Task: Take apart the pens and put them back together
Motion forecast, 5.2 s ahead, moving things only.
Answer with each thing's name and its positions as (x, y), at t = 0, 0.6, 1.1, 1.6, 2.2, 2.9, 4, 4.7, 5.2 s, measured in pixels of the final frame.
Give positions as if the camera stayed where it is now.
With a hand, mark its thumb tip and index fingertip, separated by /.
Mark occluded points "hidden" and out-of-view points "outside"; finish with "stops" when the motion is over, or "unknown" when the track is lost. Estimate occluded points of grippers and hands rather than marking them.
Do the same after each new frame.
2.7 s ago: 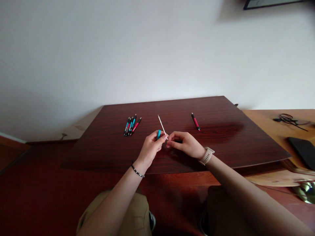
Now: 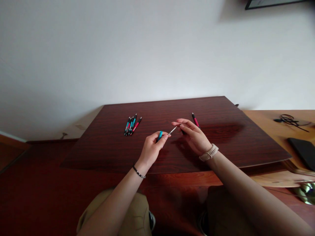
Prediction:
white ink refill: (173, 130) (173, 131) (174, 133) (172, 135) (170, 135) (167, 135) (174, 132) stops
black pen grip section: (183, 130) (184, 128) (181, 127) (179, 129) (176, 131) (174, 133) (169, 134) stops
left hand: (168, 135)/(170, 137) (168, 136)/(170, 137) (169, 136)/(172, 137) (170, 137)/(172, 139) (170, 136)/(170, 140) (168, 134)/(166, 140) (166, 134)/(163, 142) stops
right hand: (181, 126)/(178, 121) (184, 122)/(183, 122) (183, 123)/(184, 122) (178, 129)/(179, 123) (175, 133)/(177, 124) (173, 136)/(174, 129) (174, 136)/(174, 123) (183, 136)/(181, 132) (182, 129)/(183, 129)

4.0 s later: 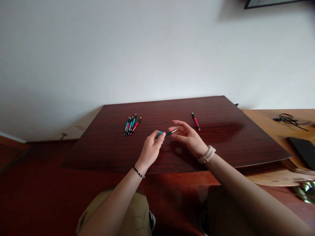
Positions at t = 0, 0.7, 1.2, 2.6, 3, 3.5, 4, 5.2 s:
white ink refill: (173, 132) (171, 130) (171, 130) (158, 137) stops
right hand: (173, 136)/(174, 122) (183, 136)/(180, 131) (181, 129)/(182, 129) (173, 136)/(174, 134) (174, 137)/(172, 131) (175, 132)/(174, 137) (174, 135)/(175, 140) (174, 132)/(181, 143)

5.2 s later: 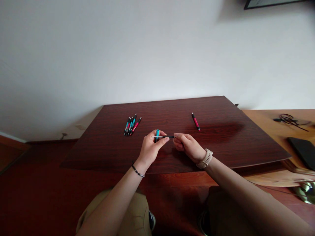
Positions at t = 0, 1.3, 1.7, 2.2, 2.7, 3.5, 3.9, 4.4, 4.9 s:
teal pen barrel: (157, 134) (162, 139) (165, 139) (166, 139) (162, 137) (165, 129) stops
white ink refill: (158, 137) (170, 134) hidden hidden hidden hidden hidden hidden hidden
black pen grip section: (170, 137) (178, 130) (172, 135) (172, 136) (173, 132) (176, 128) stops
left hand: (170, 138)/(165, 137) (167, 139)/(169, 142) (167, 141)/(170, 139) (165, 141)/(171, 139) (166, 138)/(166, 131) (156, 130)/(156, 131) (151, 126)/(156, 131) (158, 133)/(155, 127) (156, 131)/(156, 131)
right hand: (174, 133)/(180, 144) (182, 127)/(183, 129) (177, 133)/(178, 133) (176, 134)/(177, 134) (179, 130)/(177, 131) (182, 127)/(181, 127) stops

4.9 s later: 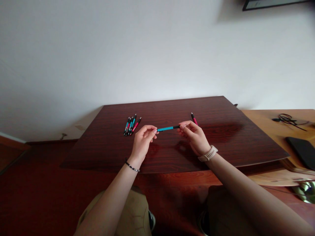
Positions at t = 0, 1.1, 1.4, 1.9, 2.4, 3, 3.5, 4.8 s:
left hand: (157, 130)/(156, 130) (156, 129)/(156, 130) (157, 130)/(157, 129) (158, 130)/(156, 128) (152, 128)/(157, 125) (153, 129)/(157, 126) (148, 126)/(158, 126) (154, 127)/(158, 134)

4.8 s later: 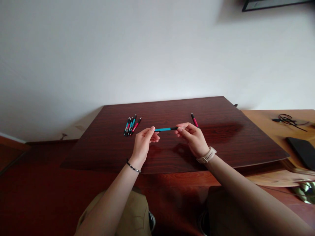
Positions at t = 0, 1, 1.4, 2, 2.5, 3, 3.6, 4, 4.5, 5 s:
teal pen barrel: (163, 130) (164, 133) (163, 133) (164, 131) (164, 131) (163, 131) (156, 131) (154, 130) (148, 125) (146, 133)
black pen grip section: (174, 128) (174, 129) (174, 129) (174, 129) (174, 129) (173, 129) (175, 127) (181, 124) (183, 123) (180, 125)
left hand: (154, 128)/(158, 134) (162, 133)/(161, 134) (163, 134)/(163, 133) (159, 131)/(158, 133) (159, 131)/(158, 130) (158, 130)/(159, 130) (149, 126)/(149, 137) (147, 125)/(147, 137) (142, 124)/(143, 130) (142, 127)/(143, 131)
right hand: (179, 129)/(178, 127) (179, 129)/(177, 127) (178, 129)/(177, 128) (179, 128)/(179, 127) (179, 128)/(178, 128) (179, 128)/(178, 128) (182, 126)/(181, 126) (186, 122)/(186, 123) (188, 122)/(187, 122) (185, 124)/(184, 124)

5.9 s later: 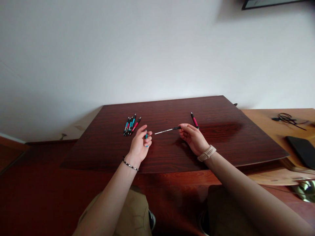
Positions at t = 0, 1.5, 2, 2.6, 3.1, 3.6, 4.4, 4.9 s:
teal pen barrel: (146, 136) (146, 128) (150, 131) (147, 129) (152, 131) (150, 131) (153, 132) (153, 133)
white ink refill: (164, 131) (164, 131) (165, 133) (166, 129) (170, 132) (177, 128) (176, 153) (180, 150)
black pen grip section: (177, 128) (177, 128) (173, 130) (178, 139) (175, 141) (186, 132) (182, 150) (184, 146)
left hand: (148, 131)/(147, 127) (156, 132)/(156, 131) (162, 135)/(161, 135) (160, 130)/(158, 134) (166, 133)/(164, 137) (164, 133)/(162, 135) (168, 137)/(166, 137) (169, 137)/(167, 138)
right hand: (181, 125)/(180, 127) (182, 125)/(181, 126) (178, 128)/(177, 128) (174, 131)/(173, 129) (173, 133)/(171, 132) (184, 123)/(183, 126) (170, 145)/(174, 149) (173, 143)/(176, 148)

